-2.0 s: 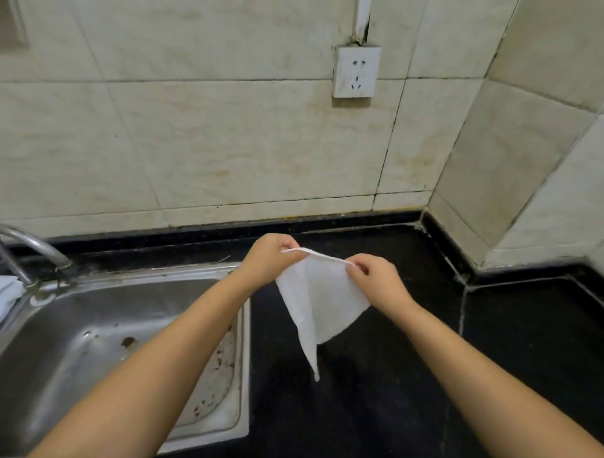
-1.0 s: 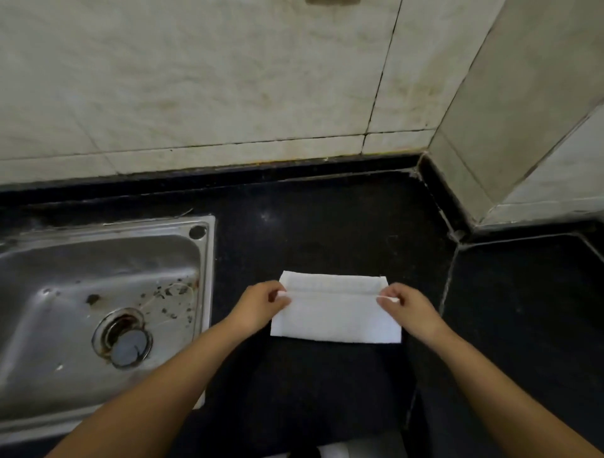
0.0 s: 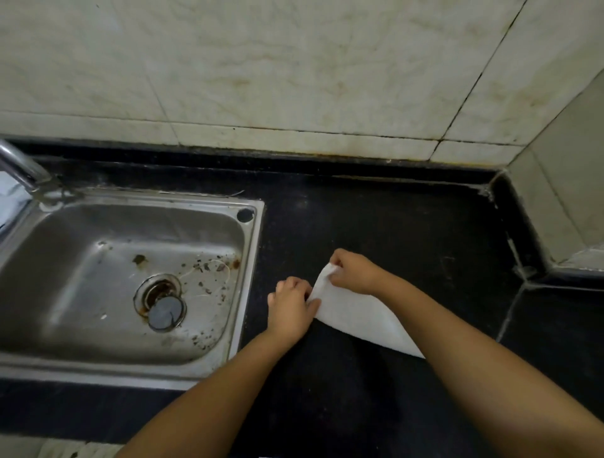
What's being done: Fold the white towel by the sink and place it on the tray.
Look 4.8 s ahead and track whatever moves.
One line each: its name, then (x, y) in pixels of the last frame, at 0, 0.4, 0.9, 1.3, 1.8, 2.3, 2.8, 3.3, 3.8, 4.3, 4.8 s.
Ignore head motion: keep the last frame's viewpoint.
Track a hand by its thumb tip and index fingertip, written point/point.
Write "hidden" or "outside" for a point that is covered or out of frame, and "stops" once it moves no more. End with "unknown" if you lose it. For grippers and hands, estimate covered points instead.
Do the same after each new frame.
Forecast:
white towel: (359, 313) (364, 226) (343, 317) (344, 301) (344, 300) (366, 339) outside hidden hidden hidden hidden
left hand: (317, 296)/(313, 293) (337, 228)/(340, 226) (320, 326)/(326, 327) (328, 276)/(331, 270) (326, 286)/(313, 281) (348, 325)/(350, 317) outside unknown
right hand: (330, 275)/(327, 266) (387, 223)/(384, 219) (365, 341)/(360, 335) (369, 283)/(372, 274) (367, 297)/(377, 290) (388, 345)/(386, 334) outside unknown

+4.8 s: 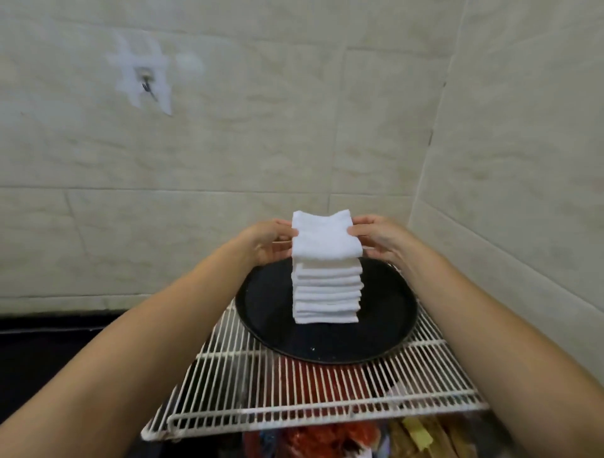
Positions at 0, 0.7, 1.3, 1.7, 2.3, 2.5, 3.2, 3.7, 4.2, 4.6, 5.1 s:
white towel: (325, 235) (299, 260) hidden hidden hidden hidden hidden hidden hidden hidden hidden
left hand: (298, 236)/(297, 229) (190, 252)/(190, 255) unknown
right hand: (347, 234)/(344, 225) (264, 229)/(267, 215) unknown

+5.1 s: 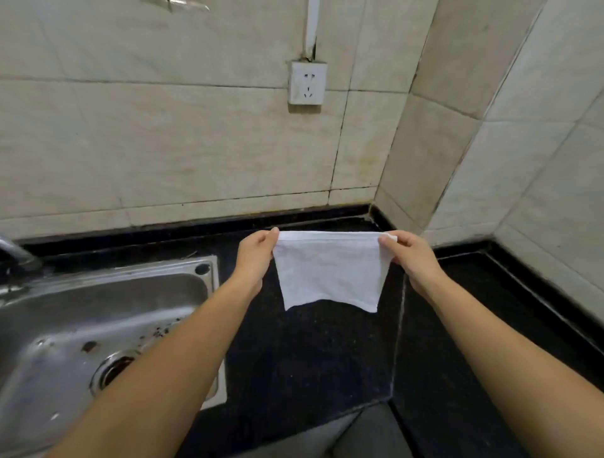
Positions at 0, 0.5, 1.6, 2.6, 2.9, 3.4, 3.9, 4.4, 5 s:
white towel: (332, 269) (354, 340) (347, 332) (337, 319) (334, 310) (330, 309) (332, 299) (368, 331) outside
left hand: (276, 230)/(284, 244) (313, 339)/(307, 351) (315, 344)/(293, 327) (321, 352)/(322, 353) (314, 304)/(314, 305) (308, 288)/(302, 284) (314, 292)/(312, 292) (344, 320)/(344, 313) outside
right hand: (378, 237)/(374, 238) (396, 350)/(394, 358) (308, 317)/(305, 307) (361, 350)/(358, 348) (351, 302)/(350, 305) (343, 289)/(349, 287) (344, 297)/(344, 297) (389, 330)/(386, 325) outside

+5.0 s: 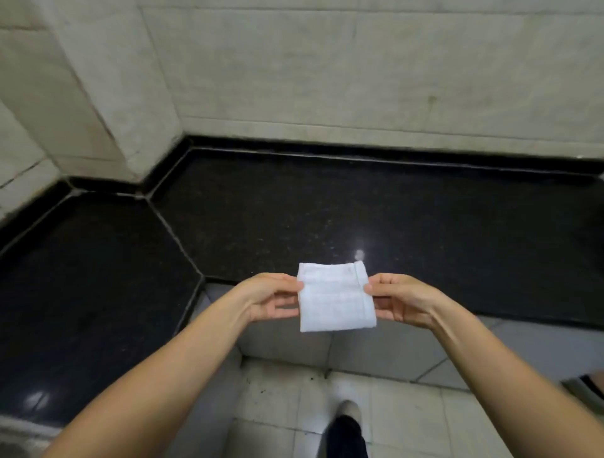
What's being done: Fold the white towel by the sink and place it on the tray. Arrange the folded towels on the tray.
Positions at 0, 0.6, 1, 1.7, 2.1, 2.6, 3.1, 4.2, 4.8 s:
white towel: (335, 297) outside outside outside outside outside outside outside outside
left hand: (303, 291)/(302, 283) outside outside outside outside outside outside outside outside
right hand: (362, 288)/(363, 285) outside outside outside outside outside outside outside outside

